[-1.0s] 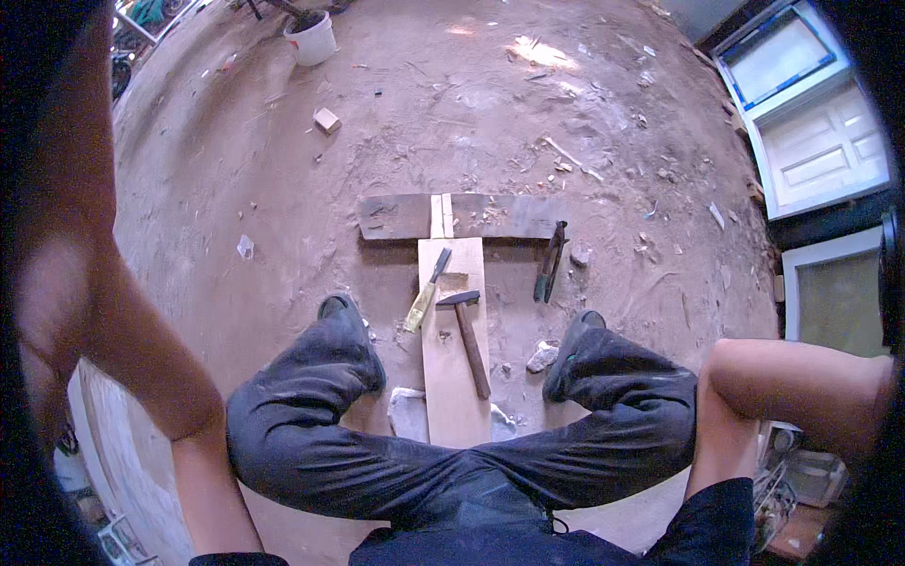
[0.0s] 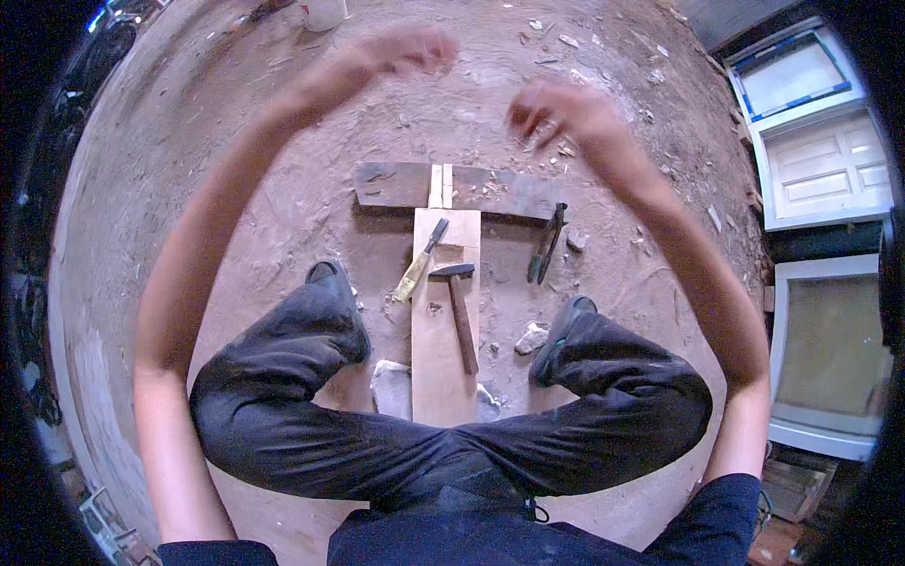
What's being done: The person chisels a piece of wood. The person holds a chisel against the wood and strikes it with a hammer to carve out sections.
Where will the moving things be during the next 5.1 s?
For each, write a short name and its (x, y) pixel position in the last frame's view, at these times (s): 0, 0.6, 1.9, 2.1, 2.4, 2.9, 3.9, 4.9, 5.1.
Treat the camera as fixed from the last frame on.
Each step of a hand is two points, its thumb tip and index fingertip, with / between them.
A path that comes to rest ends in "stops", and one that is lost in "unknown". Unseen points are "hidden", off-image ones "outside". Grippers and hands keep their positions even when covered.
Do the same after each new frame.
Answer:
chisel with a yellow-green handle: (420, 262) (430, 258) (480, 244) (466, 239) (442, 237) (424, 233) (447, 220) (447, 231) (461, 228)
hammer with a wooden handle: (460, 308) (460, 308) (482, 300) (481, 291) (477, 288) (479, 282) (521, 263) (516, 159) (524, 180)
right hand: (533, 114)/(520, 123) (468, 332)/(486, 352) (469, 325)/(488, 322) (474, 308)/(489, 305) (490, 308)/(500, 309) (498, 295)/(501, 298) (524, 280)/(529, 279) (491, 175)/(508, 191) (517, 198)/(528, 199)

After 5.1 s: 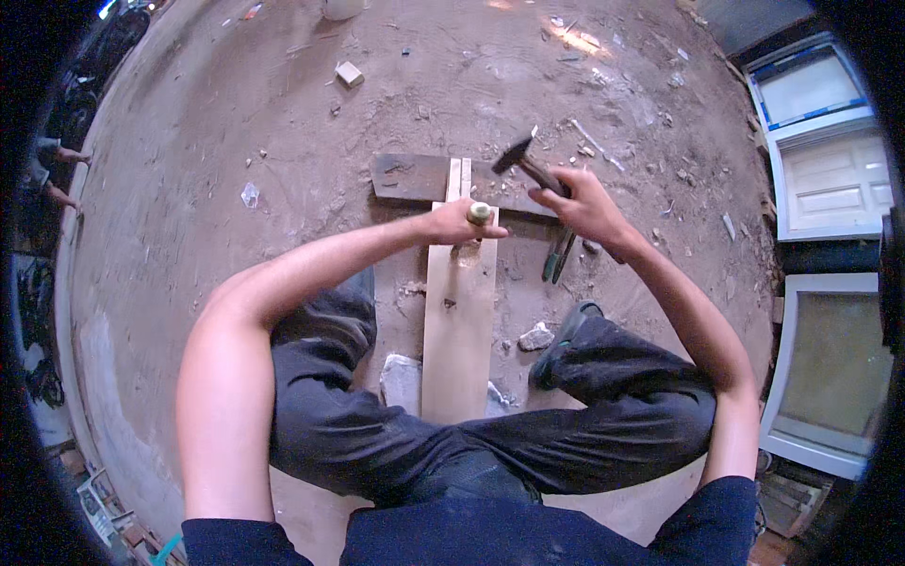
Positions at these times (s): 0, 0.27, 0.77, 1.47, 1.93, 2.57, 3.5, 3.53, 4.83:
chisel with a yellow-green handle: (474, 222) (493, 229) (485, 225) (479, 226) (476, 230) (474, 230) (479, 224) (478, 223) (482, 235)
hammer with a wooden handle: (540, 175) (569, 215) (556, 218) (527, 214) (519, 212) (518, 227) (531, 205) (521, 214) (531, 216)
left hand: (503, 235)/(477, 236) (520, 248)/(498, 245) (511, 242)/(488, 241) (505, 242)/(484, 241) stops
right hand: (533, 194)/(544, 195) (559, 230)/(568, 231) (549, 232)/(562, 238) (521, 218)/(527, 218) (517, 225)/(529, 233) (519, 235)/(525, 230) (519, 229)/(521, 223) (517, 233)/(520, 227) (519, 233)/(526, 234)

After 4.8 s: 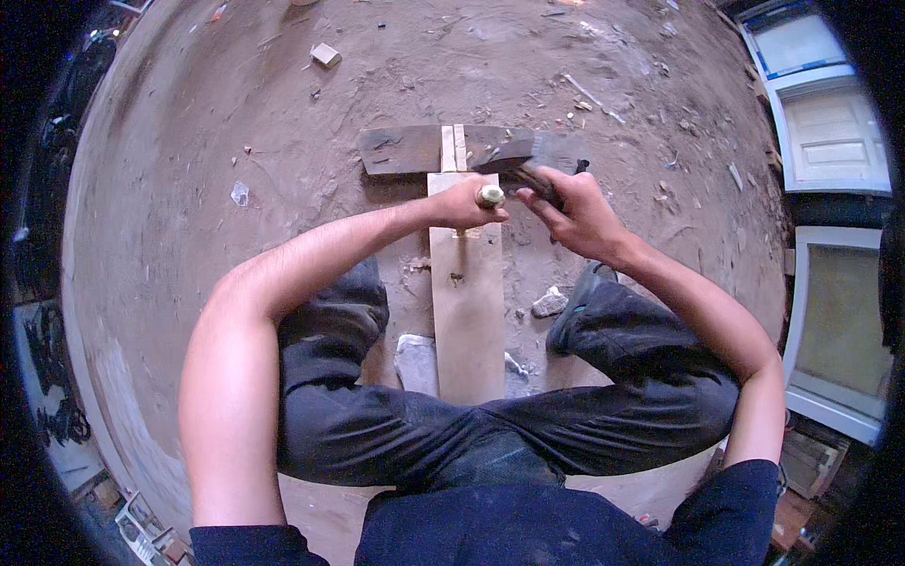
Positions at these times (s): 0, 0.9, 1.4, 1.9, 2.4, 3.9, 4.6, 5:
chisel with a yellow-green handle: (484, 202) (481, 196) (479, 198) (482, 193) (480, 182) (477, 182) (483, 192) (484, 186)
hammer with a wooden handle: (533, 180) (533, 195) (524, 180) (531, 208) (543, 183) (544, 153) (549, 153) (545, 160)
left hand: (506, 213)/(488, 208) (506, 215)/(493, 208) (507, 213)/(492, 207) (505, 217)/(502, 206) (500, 205)/(496, 193) (509, 193)/(491, 199) (511, 206)/(490, 211) (513, 199)/(491, 206)
right hand: (522, 199)/(530, 199) (533, 216)/(542, 211) (519, 188)/(544, 205) (526, 227)/(552, 232) (537, 203)/(554, 212) (534, 165)/(543, 162) (535, 167)/(540, 165) (534, 174)/(538, 165)

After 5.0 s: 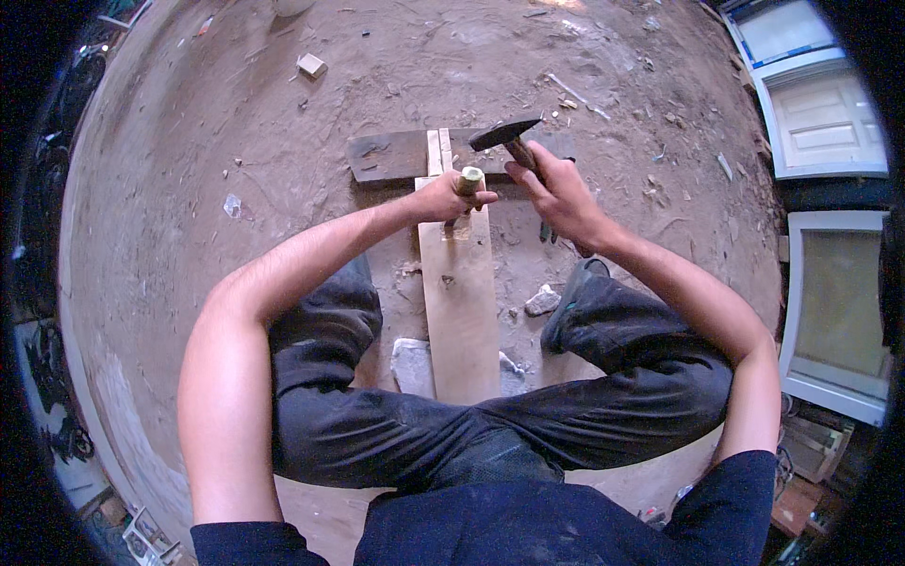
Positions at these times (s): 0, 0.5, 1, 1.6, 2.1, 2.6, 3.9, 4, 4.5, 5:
chisel with a yellow-green handle: (467, 187) (464, 192) (464, 189) (458, 185) (459, 184) (460, 185) (464, 180) (458, 180) (446, 196) (450, 219)
hammer with a wooden handle: (525, 157) (503, 168) (522, 153) (506, 148) (499, 156) (522, 141) (505, 140) (509, 132) (502, 150) (523, 169)
left hand: (496, 199)/(475, 206) (493, 206)/(473, 212) (492, 202)/(473, 209) (489, 188)/(476, 199) (489, 187)/(476, 200) (491, 190)/(476, 203) (498, 185)/(487, 199) (492, 182)/(481, 198) (485, 211)/(477, 208) (483, 229)/(463, 226)
right hand: (514, 171)/(518, 163) (501, 182)/(509, 176) (510, 163)/(511, 158) (499, 162)/(507, 154) (494, 175)/(507, 165) (509, 147)/(515, 140) (496, 146)/(513, 151) (493, 136)/(510, 142) (487, 163)/(497, 158) (513, 182)/(519, 168)

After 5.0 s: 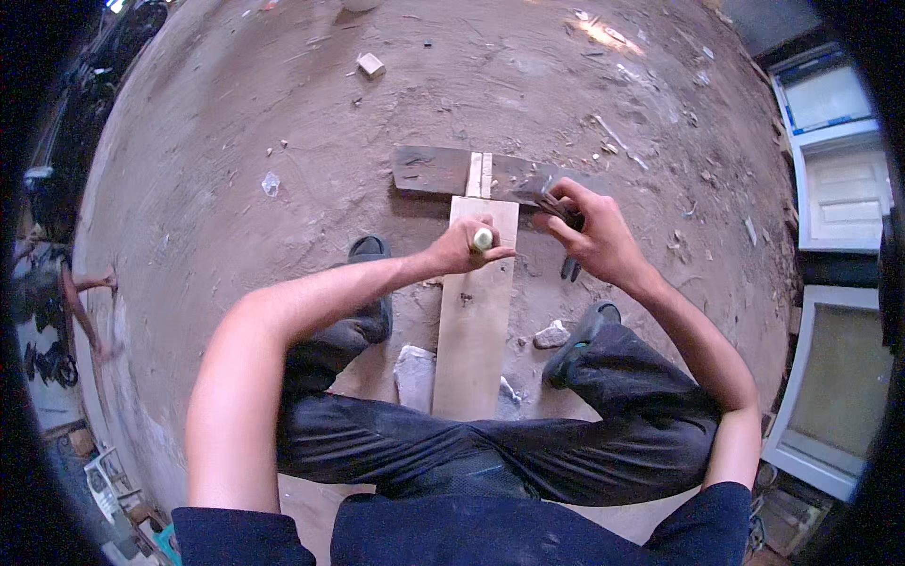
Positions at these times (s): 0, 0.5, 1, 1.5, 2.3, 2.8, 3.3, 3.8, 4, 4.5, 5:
chisel with a yellow-green handle: (481, 241) (523, 263) (529, 255) (519, 247) stops
hammer with a wooden handle: (557, 207) (586, 233) (603, 268) (590, 241) (575, 248) (565, 235) (575, 246) (559, 242) (573, 250) (585, 238) (562, 245)
left hand: (510, 256)/(492, 250) (534, 248)/(521, 256) (536, 238)/(525, 250) (529, 230)/(518, 243) stops
right hand: (546, 218)/(554, 205) (572, 246)/(576, 236) (591, 276)/(594, 269) (577, 247)/(586, 249) (557, 244)/(564, 251) (549, 231)/(546, 211) (589, 214)/(556, 238) (575, 223)/(550, 212) (566, 229)/(571, 249) (579, 224)/(569, 242) (558, 226)/(562, 250)

